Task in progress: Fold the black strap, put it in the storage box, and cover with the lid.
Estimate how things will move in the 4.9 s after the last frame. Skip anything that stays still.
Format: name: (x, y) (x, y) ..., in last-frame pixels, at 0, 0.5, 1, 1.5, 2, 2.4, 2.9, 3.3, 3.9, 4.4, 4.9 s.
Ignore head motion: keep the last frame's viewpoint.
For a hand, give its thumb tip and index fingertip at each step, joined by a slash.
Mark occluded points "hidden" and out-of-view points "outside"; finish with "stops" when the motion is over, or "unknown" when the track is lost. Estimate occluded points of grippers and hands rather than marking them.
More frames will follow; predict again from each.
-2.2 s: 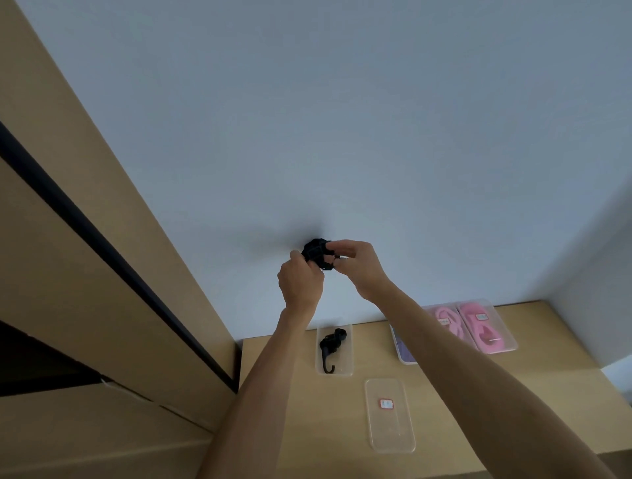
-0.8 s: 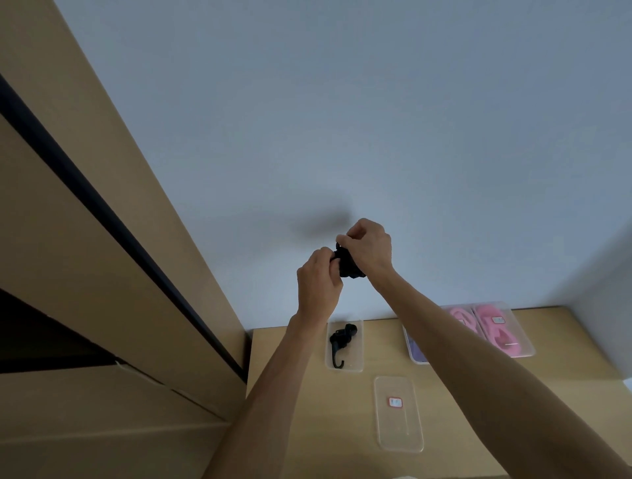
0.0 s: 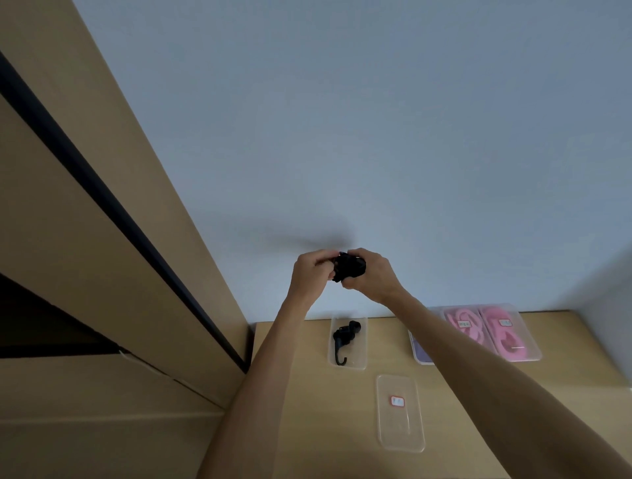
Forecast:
black strap: (348, 266) (352, 272) (348, 272) (338, 276) (353, 274) (350, 280) (353, 322) (348, 331) (344, 341) (358, 353) (358, 353)
left hand: (327, 268)/(345, 256) (342, 261)/(350, 254) (339, 257)/(337, 270) (321, 265)/(324, 267) (347, 278)/(341, 266) (344, 294)/(347, 282) (342, 335)/(348, 325) (338, 346)/(341, 338) (336, 352)/(340, 351) (335, 350)/(332, 342) (343, 373)/(338, 368)
right hand: (347, 283)/(346, 257) (350, 288)/(344, 276) (346, 290)/(342, 274) (343, 286)/(342, 260) (362, 275)/(365, 261) (351, 289)/(354, 272) (349, 335)/(352, 323) (346, 343)/(353, 331) (356, 356)/(350, 349) (369, 356)/(365, 351) (396, 384)/(399, 379)

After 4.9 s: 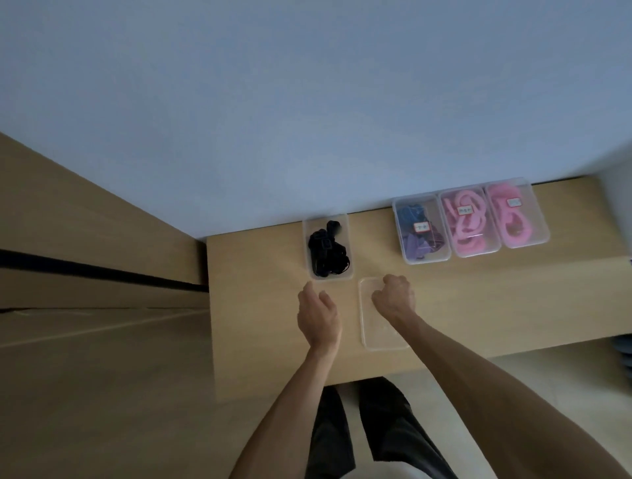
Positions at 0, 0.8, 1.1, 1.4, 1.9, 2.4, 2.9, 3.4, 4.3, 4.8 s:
clear plastic lid with label: (380, 318) (415, 315) (410, 312) (383, 280) (330, 252) (335, 268) (336, 267) (336, 268) (340, 273) (340, 273)
clear plastic storage box: (329, 248) (329, 248) (329, 248) (329, 248) (329, 248) (335, 267) (337, 272) stops
left hand: (320, 291)/(313, 284) (395, 337)/(400, 337) (389, 336)/(391, 331) (354, 300)/(362, 305) (304, 270)/(311, 275) (308, 284)/(311, 290) (308, 279)/(313, 285) (306, 282)/(313, 289) (327, 292)/(319, 300) (327, 291)/(318, 303)
right hand: (382, 293)/(386, 284) (434, 340)/(441, 333) (441, 336)/(435, 326) (406, 300)/(406, 298) (356, 264)/(355, 264) (364, 284)/(360, 280) (365, 277)/(364, 275) (362, 280)/(363, 279) (363, 285)/(366, 285) (366, 287)/(366, 288)

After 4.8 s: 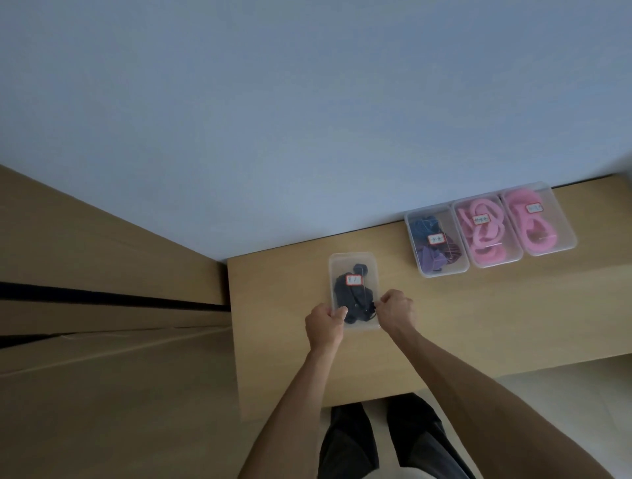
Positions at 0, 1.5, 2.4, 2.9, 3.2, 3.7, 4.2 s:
clear plastic lid with label: (354, 289) (357, 290) (357, 294) (357, 312) (362, 288) stops
left hand: (342, 308)/(333, 320) (337, 320)/(339, 323) (332, 333)/(336, 328) (338, 341)/(338, 344) (338, 328)/(339, 326) (339, 255)/(340, 271) (343, 260)/(343, 267)
right hand: (381, 302)/(382, 304) (382, 314)/(385, 312) (384, 327)/(386, 320) (382, 335)/(383, 335) (384, 322)/(385, 326) (387, 265)/(392, 254) (380, 269)/(381, 258)

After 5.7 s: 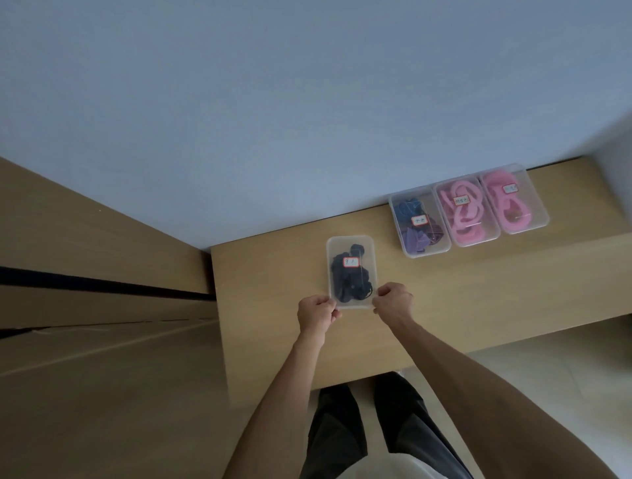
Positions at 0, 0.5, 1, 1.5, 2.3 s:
clear plastic lid with label: (352, 272) (351, 269) (351, 259) (353, 252) (355, 249)
clear plastic storage box: (352, 274) (351, 271) (351, 261) (353, 254) (355, 251)
left hand: (331, 305)/(335, 306) (336, 304)/(336, 304) (330, 287)/(331, 298) (332, 267)/(335, 271) (364, 276)/(347, 241)
right hand: (381, 302)/(376, 297) (377, 297)/(378, 286) (369, 290)/(372, 281) (366, 275)/(365, 261) (393, 261)/(389, 245)

